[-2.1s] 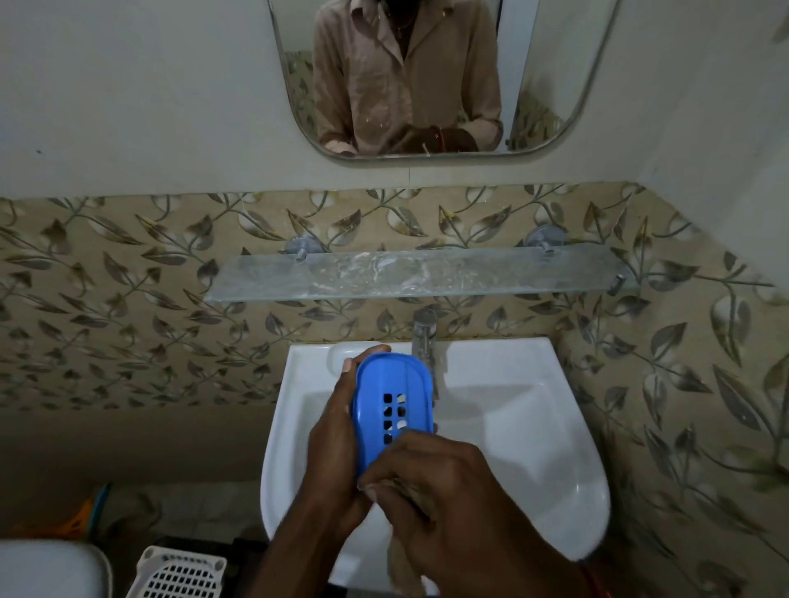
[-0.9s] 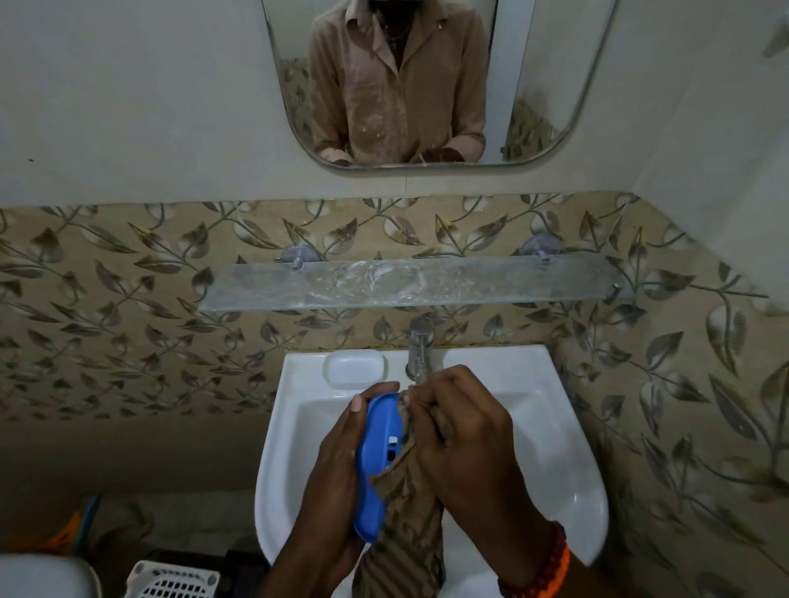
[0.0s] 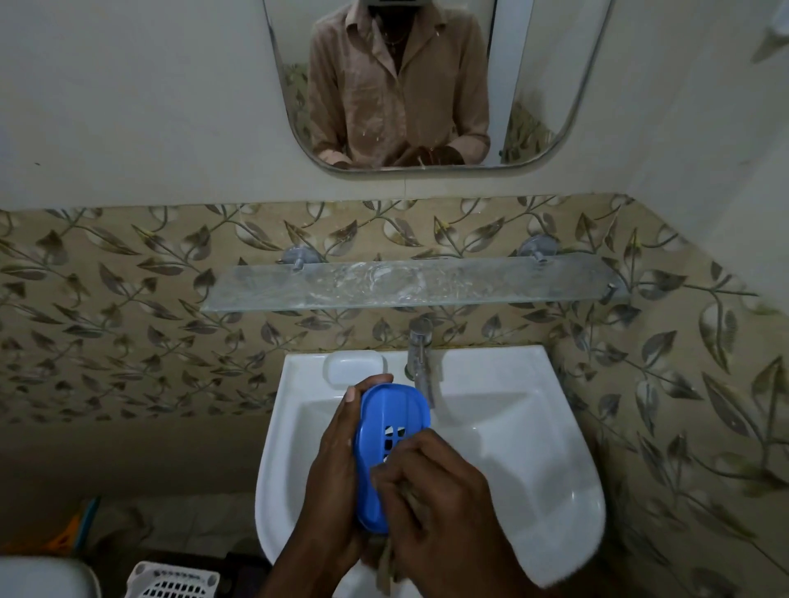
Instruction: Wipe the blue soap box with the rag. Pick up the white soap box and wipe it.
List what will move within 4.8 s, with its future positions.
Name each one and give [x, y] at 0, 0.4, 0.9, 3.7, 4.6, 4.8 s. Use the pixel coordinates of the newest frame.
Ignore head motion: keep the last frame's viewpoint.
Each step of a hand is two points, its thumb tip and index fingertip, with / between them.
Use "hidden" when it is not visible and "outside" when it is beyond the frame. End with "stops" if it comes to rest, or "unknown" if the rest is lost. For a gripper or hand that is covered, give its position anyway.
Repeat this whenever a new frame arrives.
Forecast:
blue slotted soap box base: [390, 444] [402, 472] [384, 445] [326, 372] [323, 430] [334, 451]
white soap box lid: [354, 367] [354, 367] [354, 367] [354, 367] [394, 414] [426, 406]
brown checked rag: [388, 561] [442, 496] [478, 469] [427, 468] [428, 454] [455, 461]
left hand: [352, 396]/[388, 383] [382, 406]/[406, 386] [378, 392]/[399, 399] [348, 355]/[343, 376] [330, 375]/[352, 384] [340, 404]/[338, 388]
right hand: [384, 472]/[387, 481] [428, 393]/[429, 394] [489, 414]/[485, 411] [397, 480]/[401, 458] [408, 421]/[418, 409] [436, 418]/[451, 411]

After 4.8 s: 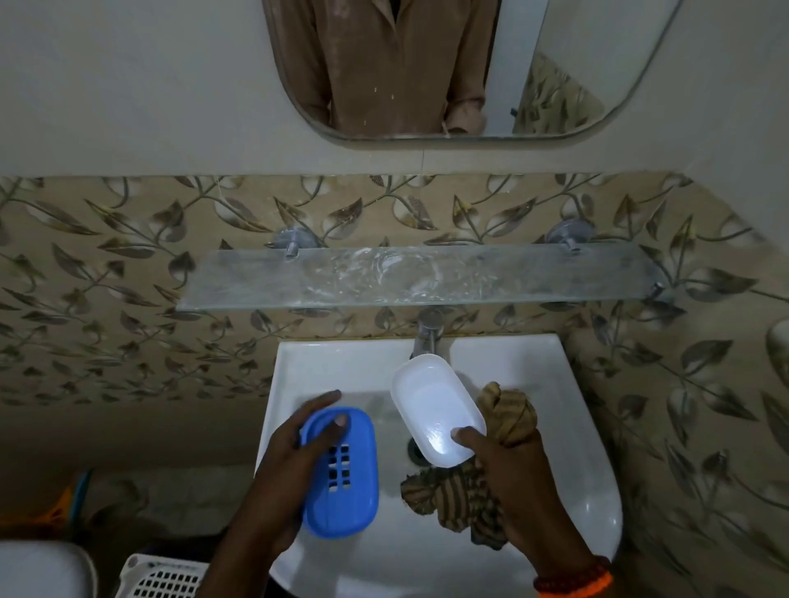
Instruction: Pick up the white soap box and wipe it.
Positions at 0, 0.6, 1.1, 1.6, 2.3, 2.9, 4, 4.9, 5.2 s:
blue slotted soap box base: [340, 471] [406, 493] [414, 551] [421, 547] [451, 426] [447, 426] [390, 506] [389, 475] [376, 491]
white soap box lid: [438, 411] [433, 418] [409, 458] [404, 457] [395, 440] [396, 443] [381, 436] [380, 389] [393, 377]
brown checked rag: [475, 481] [486, 486] [475, 534] [438, 439] [406, 497] [408, 497] [401, 410] [451, 516] [389, 470]
left hand: [345, 418]/[342, 395] [399, 431]/[423, 419] [381, 460]/[434, 442] [395, 416]/[432, 414] [376, 397]/[434, 405] [368, 411]/[423, 414] [377, 382]/[418, 397] [367, 366]/[412, 399] [381, 358]/[427, 406]
right hand: [453, 431]/[471, 424] [445, 444]/[466, 419] [401, 473]/[410, 437] [421, 424]/[419, 403] [386, 509]/[394, 503] [386, 493]/[402, 467] [403, 407]/[395, 399] [408, 433]/[412, 433] [394, 489]/[367, 461]

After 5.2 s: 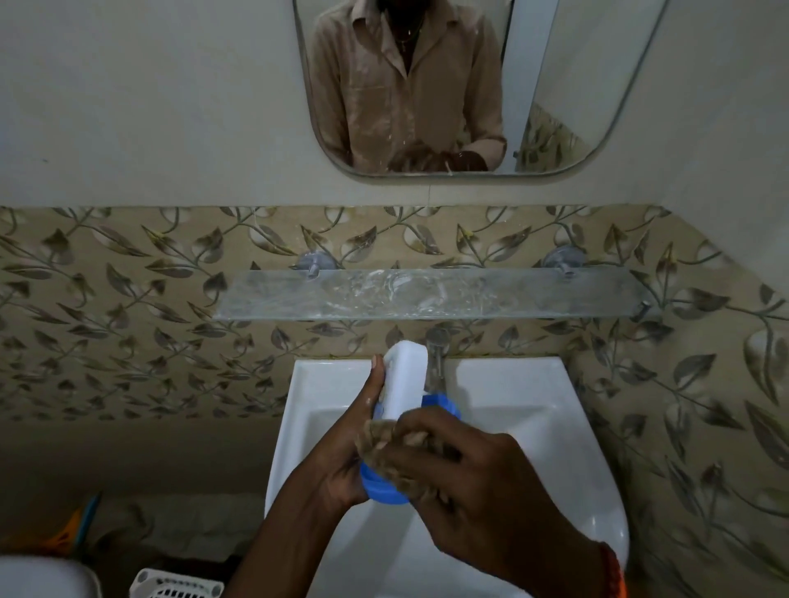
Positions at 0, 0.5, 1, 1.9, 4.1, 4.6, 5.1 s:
blue slotted soap box base: [385, 485] [377, 488] [386, 513] [413, 445] hidden hidden [367, 519]
white soap box lid: [402, 388] [393, 402] [397, 437] [398, 387] hidden hidden [401, 454]
brown checked rag: [397, 453] [454, 470] [472, 410] [440, 395] hidden hidden [487, 458]
left hand: [391, 362]/[432, 409] [388, 379]/[429, 410] [388, 383]/[439, 431] [404, 374]/[433, 392] unknown
right hand: [401, 470]/[378, 444] [417, 437]/[389, 418] [456, 398]/[434, 367] [434, 393]/[436, 365] unknown

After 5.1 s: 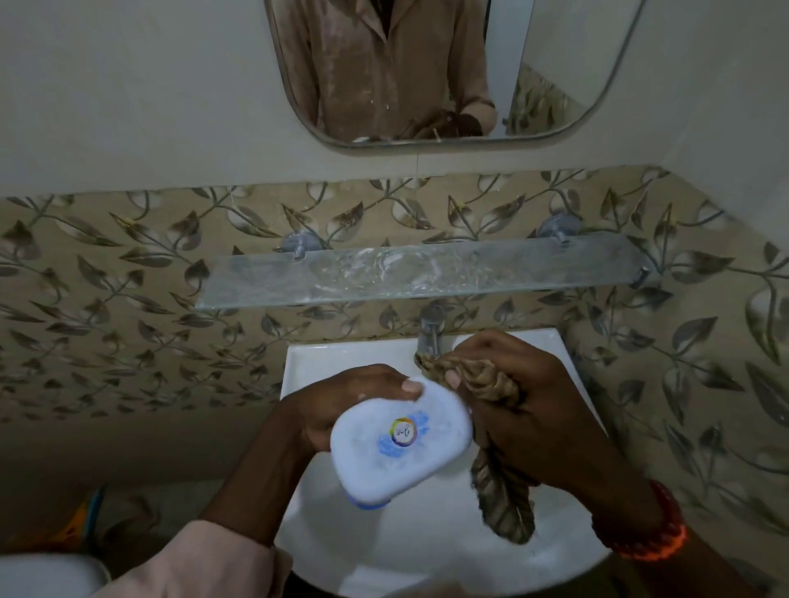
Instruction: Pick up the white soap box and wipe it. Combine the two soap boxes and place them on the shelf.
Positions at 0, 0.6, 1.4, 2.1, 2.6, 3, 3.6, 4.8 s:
blue slotted soap box base: [370, 504] [381, 473] [378, 480] [384, 465] [383, 443] [392, 398] [379, 402] [383, 414]
white soap box lid: [401, 438] [413, 428] [414, 432] [409, 410] [413, 408] [432, 391] [418, 387] [402, 383]
brown checked rag: [491, 438] [428, 388] [466, 450] [460, 433] [459, 485] [466, 473] [466, 405] [476, 465]
left hand: [420, 395]/[426, 409] [406, 347]/[434, 393] [395, 355]/[428, 397] [378, 349]/[413, 370] [390, 358]/[412, 363] [395, 380]/[343, 317] [348, 346]/[402, 347] [352, 332]/[400, 334]
right hand: [451, 385]/[439, 380] [436, 386]/[418, 360] [433, 371]/[419, 352] [409, 415]/[450, 349] [400, 425]/[427, 373] [431, 408]/[438, 363] [402, 423]/[430, 339] [418, 391]/[439, 332]

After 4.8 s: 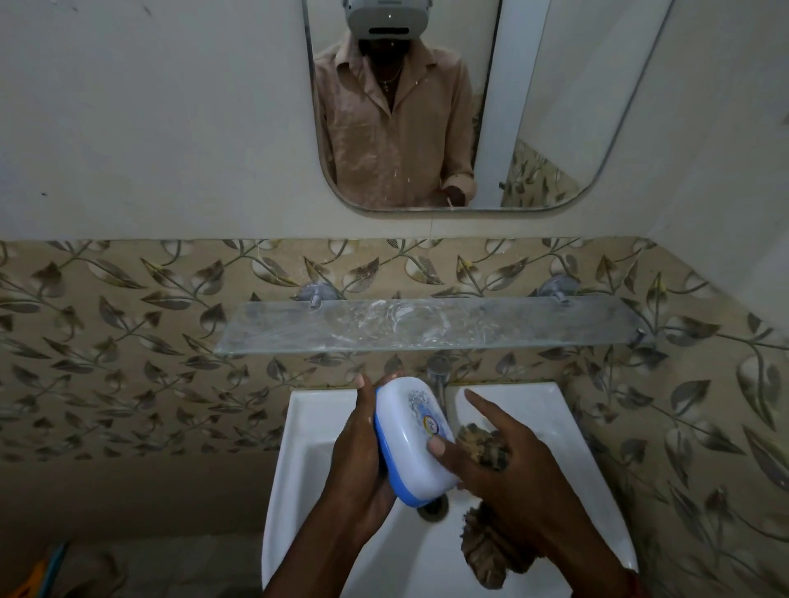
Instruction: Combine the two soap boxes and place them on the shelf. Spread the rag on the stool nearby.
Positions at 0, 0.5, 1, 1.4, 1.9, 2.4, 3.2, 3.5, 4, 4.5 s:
blue slotted soap box base: [393, 467] [432, 404] [447, 336] [442, 334] stops
white soap box lid: [417, 435] [442, 367] [442, 305] stops
brown checked rag: [493, 524] [500, 490] [504, 389] [496, 388] [502, 389] [480, 415] [419, 494] [390, 508] [367, 541] [359, 551]
left hand: [367, 382]/[412, 385] [409, 362]/[399, 334] [444, 336]/[419, 285] [436, 329]/[418, 282] [436, 332]/[402, 282] [458, 412]/[473, 417] [337, 446]/[356, 432] [348, 480]/[371, 485] [338, 510]/[306, 467] [369, 483]/[401, 440]
right hand: [438, 445]/[454, 386] [477, 402]/[471, 377] [470, 324]/[476, 303] [458, 320]/[464, 308] [466, 319]/[466, 318] [492, 377]/[477, 334] [457, 456]/[448, 425] [418, 449]/[397, 454] [404, 536]/[408, 494] [402, 530]/[414, 402]

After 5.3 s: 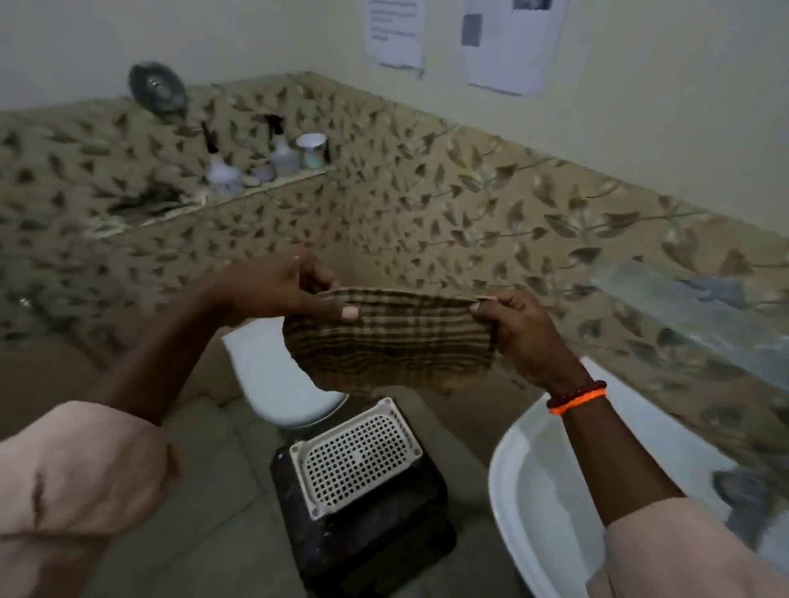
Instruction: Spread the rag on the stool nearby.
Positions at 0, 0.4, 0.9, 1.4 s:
brown checked rag: [392, 339] [327, 368] [352, 441] [356, 453]
left hand: [353, 311]/[343, 320] [272, 352]/[295, 345] [302, 439]/[316, 435] [310, 452]/[311, 459]
right hand: [469, 310]/[468, 324] [380, 316]/[360, 325] [382, 410]/[378, 416] [388, 421]/[386, 420]

